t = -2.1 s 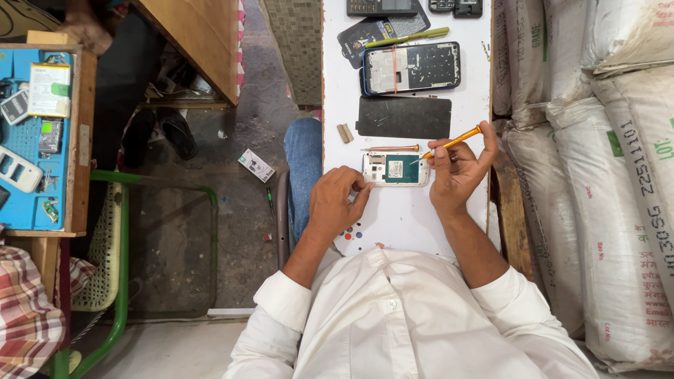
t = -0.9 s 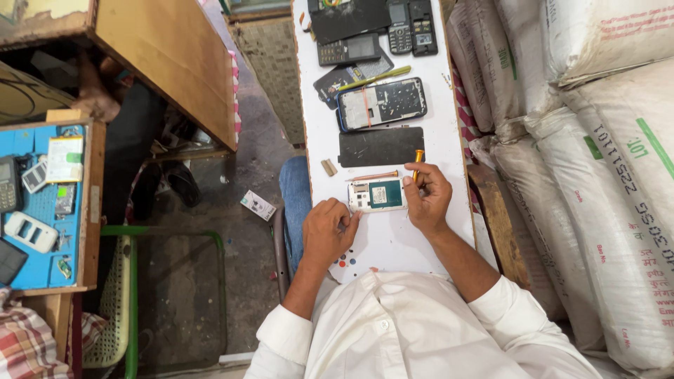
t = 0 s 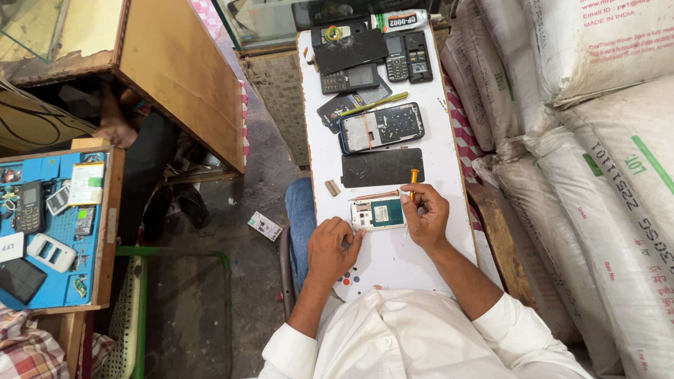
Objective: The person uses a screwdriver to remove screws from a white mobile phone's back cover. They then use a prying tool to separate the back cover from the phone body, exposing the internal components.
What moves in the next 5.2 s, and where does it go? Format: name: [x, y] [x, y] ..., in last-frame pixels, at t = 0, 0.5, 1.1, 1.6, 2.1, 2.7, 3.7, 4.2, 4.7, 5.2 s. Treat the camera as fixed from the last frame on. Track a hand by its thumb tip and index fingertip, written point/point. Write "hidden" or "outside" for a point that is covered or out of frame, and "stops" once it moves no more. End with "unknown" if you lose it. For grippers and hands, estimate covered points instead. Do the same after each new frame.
orange screwdriver: [413, 186] [409, 186] [405, 189] [428, 178] [420, 179] [412, 188] [418, 181] [408, 187] stops
left hand: [362, 232]/[346, 243] [361, 232]/[346, 244] [362, 233]/[347, 244] [363, 233]/[348, 243] [363, 233]/[347, 243] [357, 230]/[345, 235] [340, 233]/[324, 213] [340, 232]/[323, 209] [337, 232]/[310, 207] [333, 234]/[306, 207]
right hand: [402, 196]/[403, 189] [400, 197]/[401, 190] [397, 197]/[397, 190] [415, 197]/[430, 160] [413, 195]/[406, 176] [404, 195]/[396, 188] [417, 198]/[407, 175] [408, 196]/[406, 171] [410, 189]/[410, 182] [404, 190]/[404, 182]

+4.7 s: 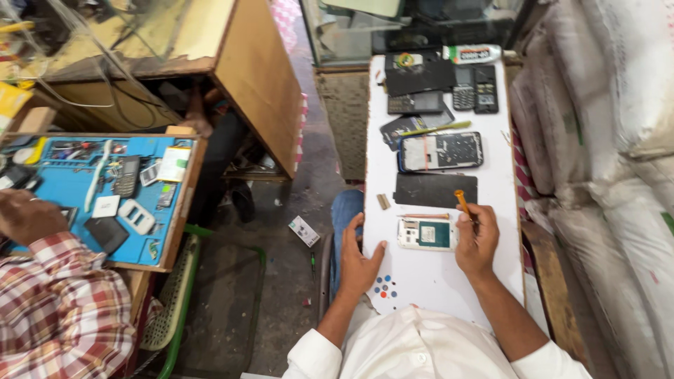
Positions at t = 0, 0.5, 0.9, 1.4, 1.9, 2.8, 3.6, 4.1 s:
right hand: [462, 214]/[463, 207] [456, 213]/[457, 207] [462, 217]/[468, 211] [454, 216]/[462, 209] [451, 215]/[459, 209] [450, 215]/[457, 209] [446, 216]/[452, 209] [453, 217]/[453, 211]

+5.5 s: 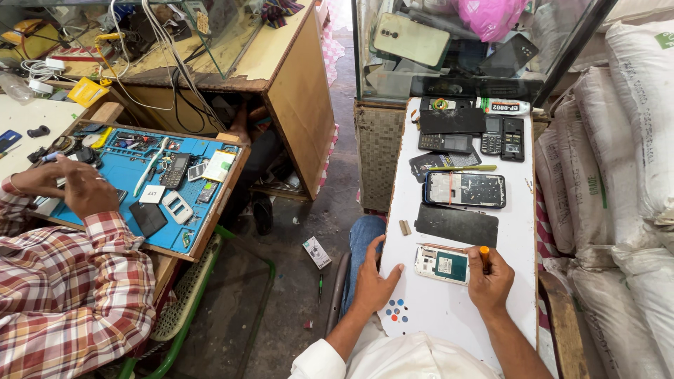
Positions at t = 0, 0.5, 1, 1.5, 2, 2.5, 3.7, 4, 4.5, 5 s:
orange screwdriver: [485, 261] [482, 257] [509, 267] [473, 272] [462, 274] [467, 286] [462, 287] [467, 289] [463, 285] [462, 284]
left hand: [401, 267]/[383, 236] [401, 266]/[383, 235] [405, 267]/[386, 236] [406, 266]/[388, 235] [428, 284]/[424, 252] [437, 285]/[430, 245] stops
right hand: [471, 250]/[467, 253] [472, 249]/[468, 253] [519, 265]/[498, 252] [458, 261]/[461, 252] [451, 272]/[451, 264] [452, 279]/[456, 275] [448, 281]/[449, 272] [453, 281]/[455, 275] [447, 277]/[449, 270] [447, 275]/[449, 270]

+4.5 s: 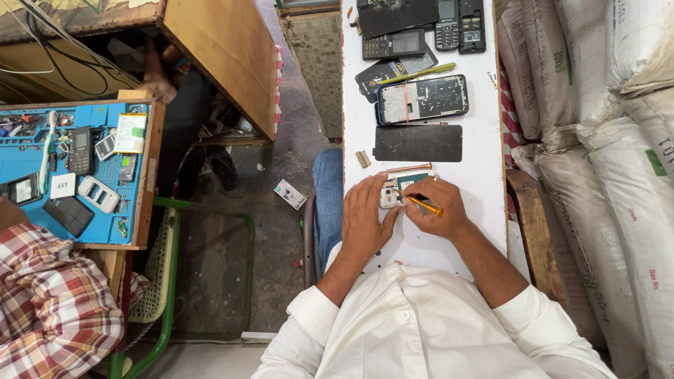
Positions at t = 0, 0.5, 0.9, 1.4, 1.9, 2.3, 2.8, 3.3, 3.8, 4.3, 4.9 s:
orange screwdriver: [423, 205] [422, 204] [421, 203] [436, 182] [437, 180] [436, 180] [431, 180] stops
right hand: [406, 200]/[407, 193] [406, 199]/[407, 193] [406, 196]/[407, 189] [421, 183]/[420, 176] [423, 181]/[421, 176] [421, 182]/[419, 177] [418, 183]/[417, 178] stops

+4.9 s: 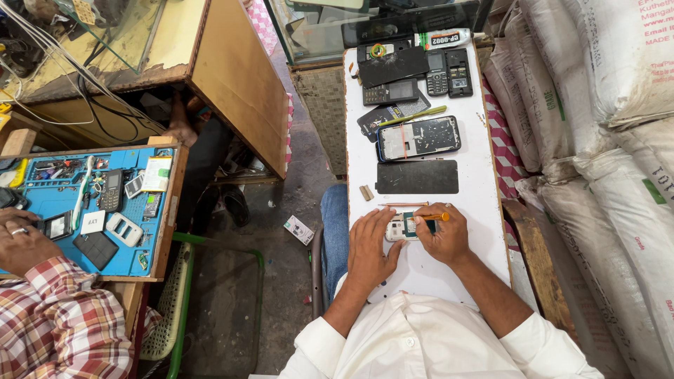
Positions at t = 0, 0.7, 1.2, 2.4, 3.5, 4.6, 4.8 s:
left hand: [401, 244]/[392, 211] [401, 244]/[391, 210] [401, 244]/[396, 217] [401, 244]/[397, 224] stops

